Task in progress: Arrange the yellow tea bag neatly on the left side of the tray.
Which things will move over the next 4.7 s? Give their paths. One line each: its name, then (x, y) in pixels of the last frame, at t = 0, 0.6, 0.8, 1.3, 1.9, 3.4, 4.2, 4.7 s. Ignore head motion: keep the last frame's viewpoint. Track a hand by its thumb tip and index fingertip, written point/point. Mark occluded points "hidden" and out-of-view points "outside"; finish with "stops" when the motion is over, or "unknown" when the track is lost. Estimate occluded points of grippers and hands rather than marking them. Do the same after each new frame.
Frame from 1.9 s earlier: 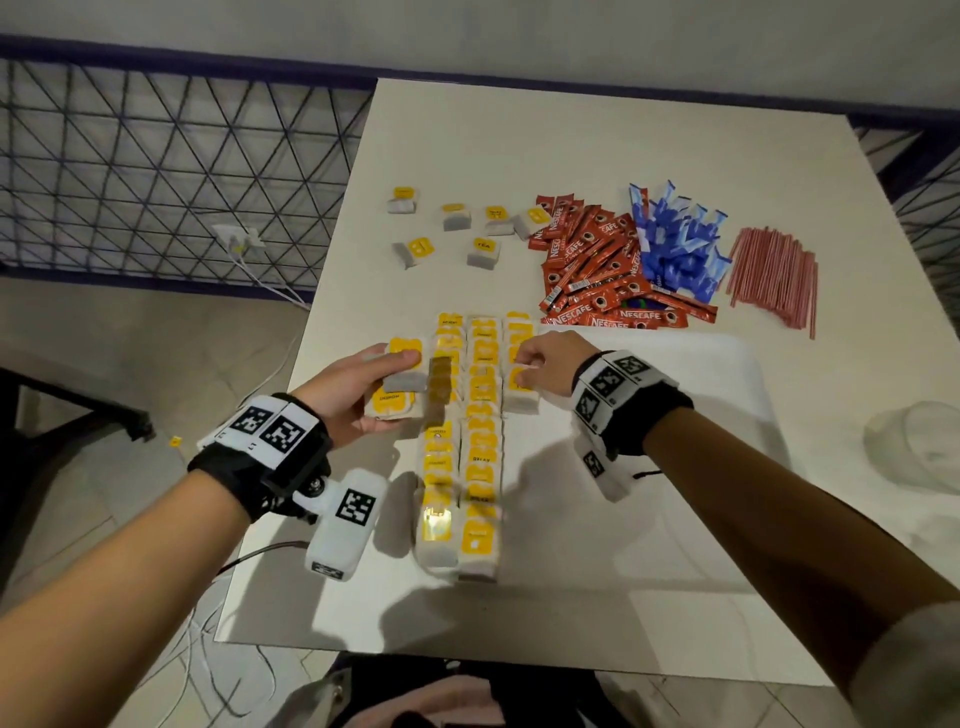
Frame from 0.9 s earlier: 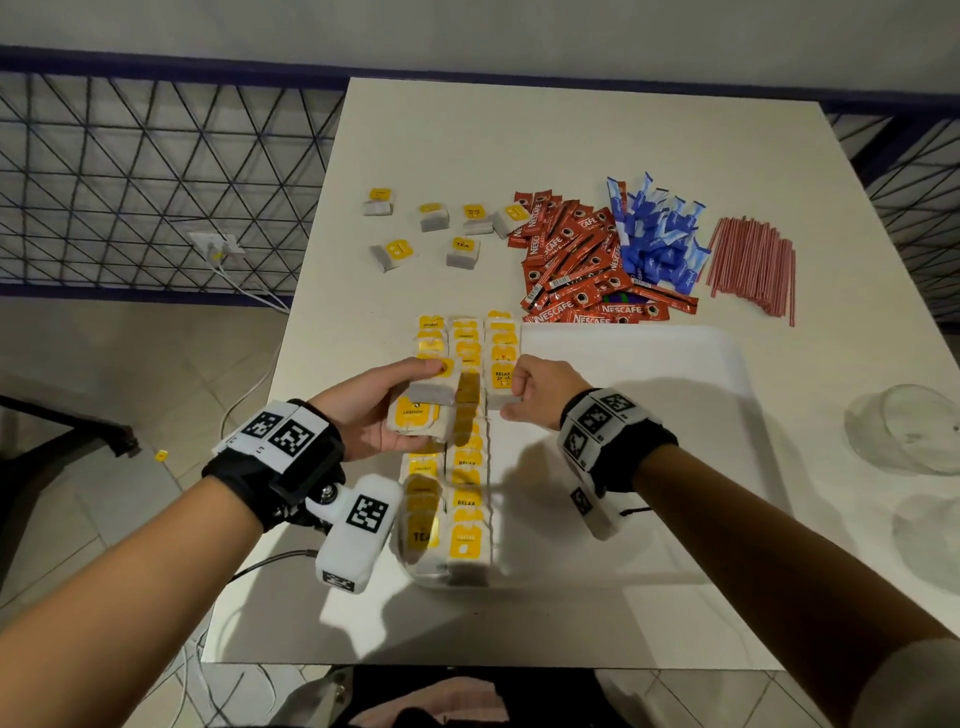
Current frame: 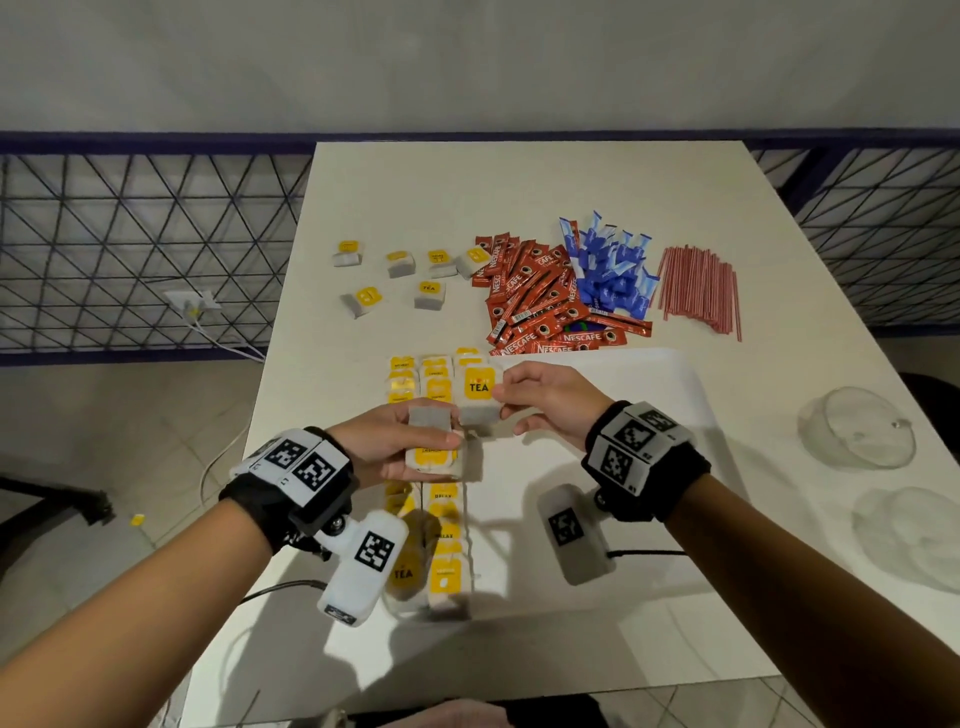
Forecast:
stack of yellow tea bags: (434, 447) (385, 478) (376, 482) (381, 474) (420, 424) (445, 480) (422, 481) (404, 468)
yellow tea bag: (478, 392) (475, 435) (474, 430) (477, 430) hidden hidden (473, 429) hidden
yellow tea bag: hidden hidden hidden hidden (453, 419) (484, 443) (488, 467) (478, 441)
left hand: (467, 450)/(470, 423) (414, 474)/(420, 453) (406, 475)/(411, 456) (403, 464)/(411, 449) (438, 410)/(452, 390) (485, 447)/(491, 418) (455, 454)/(456, 459) (434, 444)/(434, 446)
right hand: (489, 392)/(497, 390) (482, 436)/(488, 437) (481, 428)/(485, 432) (482, 421)/(497, 425) (433, 440)/(435, 403) (464, 450)/(493, 468) (486, 465)/(491, 468) (470, 434)/(486, 425)

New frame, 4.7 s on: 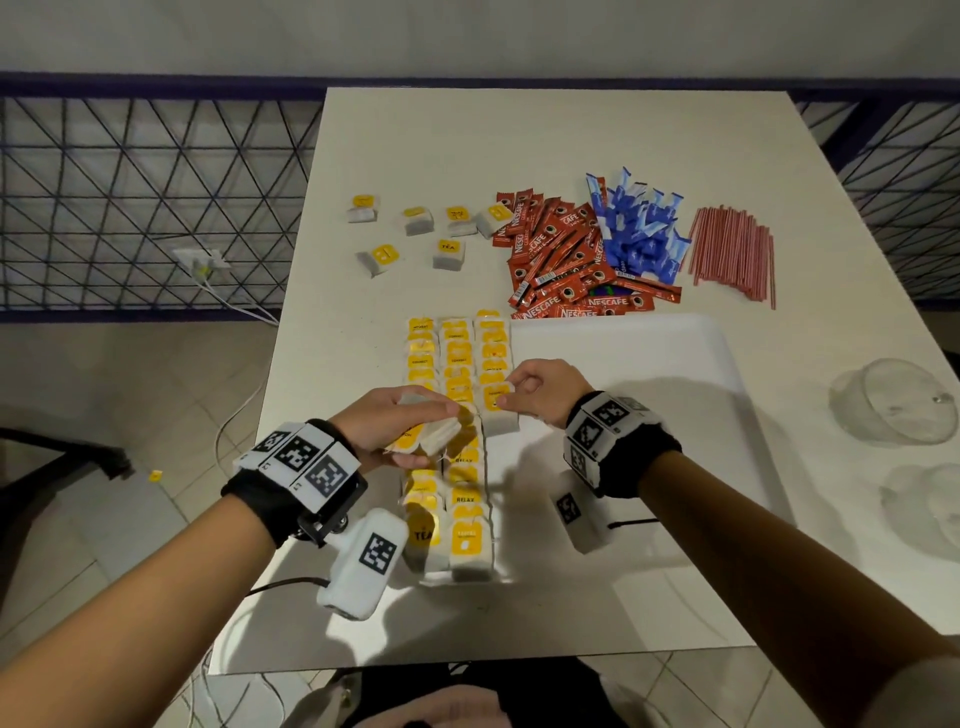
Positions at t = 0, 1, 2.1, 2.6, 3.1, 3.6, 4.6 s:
stack of yellow tea bags: (426, 432) (440, 397) (468, 439) (444, 456) (434, 446) (443, 438) (465, 394)
yellow tea bag: hidden (490, 395) (526, 413) (513, 456) (505, 438) (501, 428) (509, 425)
left hand: (456, 409)/(456, 410) (457, 393)/(471, 363) (514, 403)/(502, 411) (484, 418)/(486, 422) (474, 416)/(474, 415) (482, 406)/(481, 405) (475, 344)/(486, 355)
right hand: (491, 400)/(508, 391) (494, 407)/(485, 380) (518, 399)/(520, 381) (508, 440)/(505, 441) (502, 414)/(499, 413) (494, 401)/(503, 402) (506, 356)/(519, 351)

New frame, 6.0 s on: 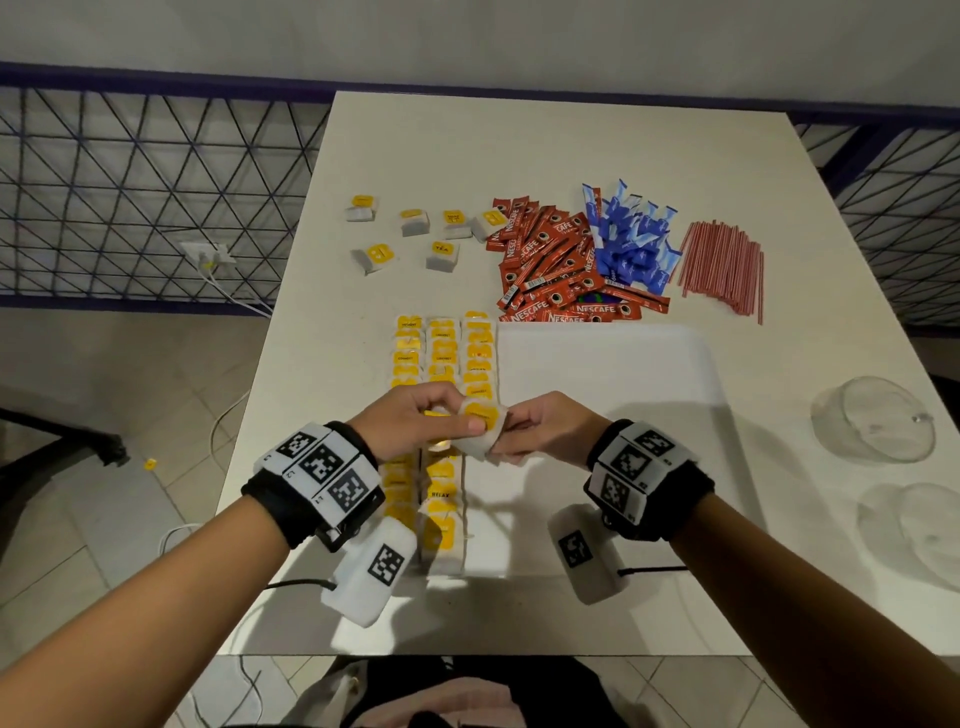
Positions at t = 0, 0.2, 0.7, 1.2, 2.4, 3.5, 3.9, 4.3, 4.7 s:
yellow tea bag: (478, 425) (482, 425) (485, 468) (484, 436) (479, 434) hidden hidden hidden hidden
yellow tea bag: hidden hidden hidden hidden (440, 366) (484, 444) (478, 480) (482, 458) (481, 454)
left hand: (478, 425)/(458, 424) (479, 431)/(462, 430) (476, 460)/(476, 435) (476, 455)/(468, 433) (418, 381)/(439, 330) (486, 435)/(484, 430) (473, 453)/(481, 443) (490, 466)/(464, 425) (485, 460)/(466, 425)
right hand: (492, 448)/(476, 437) (498, 449)/(485, 429) (480, 468)/(485, 458) (478, 426)/(483, 417) (468, 377)/(454, 362) (481, 434)/(494, 434) (477, 468)/(482, 471) (476, 439)/(492, 437) (476, 429)/(493, 426)

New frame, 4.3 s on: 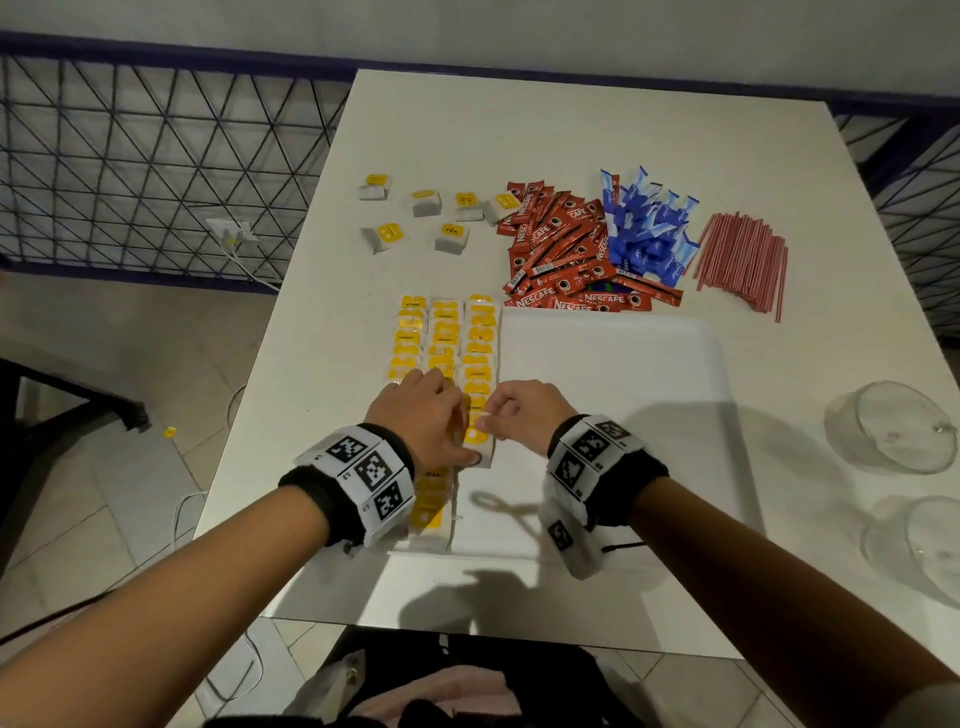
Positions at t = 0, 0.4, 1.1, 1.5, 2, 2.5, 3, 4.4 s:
yellow tea bag: (426, 203) (426, 203) (426, 203) (426, 203) (421, 193) (436, 199) (394, 188) hidden
yellow tea bag: (501, 207) (501, 207) (501, 207) (501, 207) (495, 211) (477, 209) hidden hidden
left hand: (483, 449)/(461, 407) (479, 444)/(463, 407) (373, 218)/(369, 224) (395, 256)/(381, 237) (433, 202)/(404, 193) (441, 213)/(425, 212) (392, 197)/(385, 191) (413, 315)/(429, 323)
right hand: (471, 422)/(487, 421) (472, 411)/(488, 409) (461, 224)/(477, 212) (445, 235)/(466, 229) (484, 208)/(503, 207) (465, 209)/(471, 189) (458, 226)/(470, 198) (397, 345)/(431, 326)

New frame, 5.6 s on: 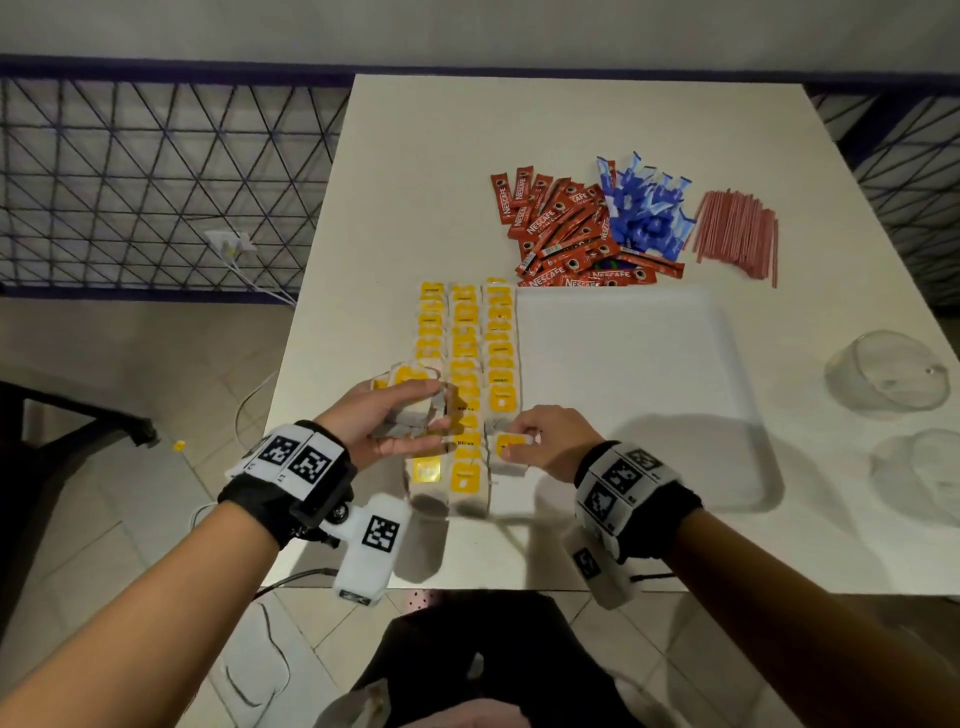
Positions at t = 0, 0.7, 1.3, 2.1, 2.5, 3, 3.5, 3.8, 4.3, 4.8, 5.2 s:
handful of yellow tea bags: (411, 399) (408, 408) (410, 409) (425, 400) (442, 386) (452, 386) (431, 382) (412, 398) (415, 406) stops
yellow tea bag: (511, 449) (513, 474) (505, 424) (500, 419) (502, 422) (502, 422) (502, 422) (502, 422) hidden hidden hidden
yellow tea bag: hidden hidden hidden hidden (457, 364) (491, 363) (528, 390) (517, 467) (504, 436) (499, 436) (497, 430)
left hand: (442, 383)/(447, 382) (438, 396)/(443, 392) (441, 400)/(446, 393) (446, 391)/(464, 393) (471, 379)/(488, 368) (478, 323)/(504, 345) (452, 360)/(455, 358) (431, 382)/(433, 379) (432, 395)/(435, 391) stops
right hand: (498, 446)/(502, 430) (506, 480)/(514, 467) (495, 422)/(510, 406) (488, 413)/(505, 411) (463, 360)/(472, 361) (490, 348)/(500, 334) (522, 375)/(534, 370) (506, 458)/(517, 451) (499, 422)/(513, 418) (512, 469)/(514, 458) (504, 456)/(510, 447)

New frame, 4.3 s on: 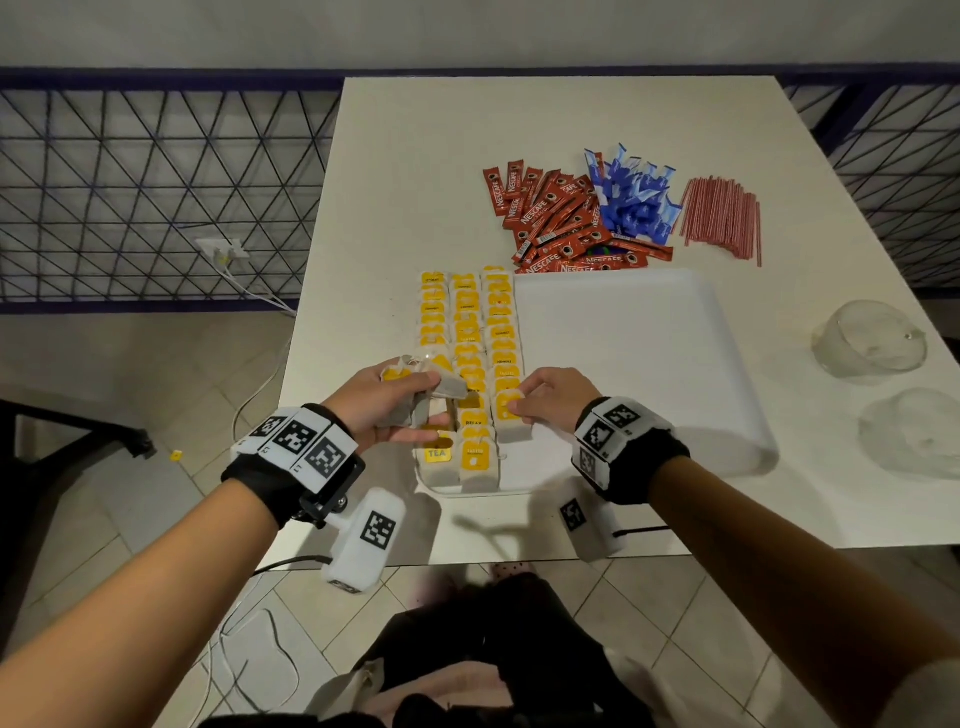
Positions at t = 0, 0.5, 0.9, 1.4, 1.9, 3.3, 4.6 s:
handful of yellow tea bags: (425, 387) (430, 385) (429, 383) (433, 377) (437, 376) (445, 395) (454, 393)
yellow tea bag: hidden hidden hidden (474, 375) (516, 400) (518, 439) (509, 412)
left hand: (441, 375)/(443, 373) (446, 374)/(448, 372) (442, 374)/(446, 370) (469, 385)/(469, 357) (477, 373)/(476, 347) (470, 382)/(468, 379) (466, 395)/(480, 373)
right hand: (505, 402)/(519, 397) (519, 446)/(522, 435) (511, 435)/(517, 425) (472, 342)/(477, 362) (488, 363)/(486, 368) (508, 424)/(518, 421) (509, 435)/(513, 424)

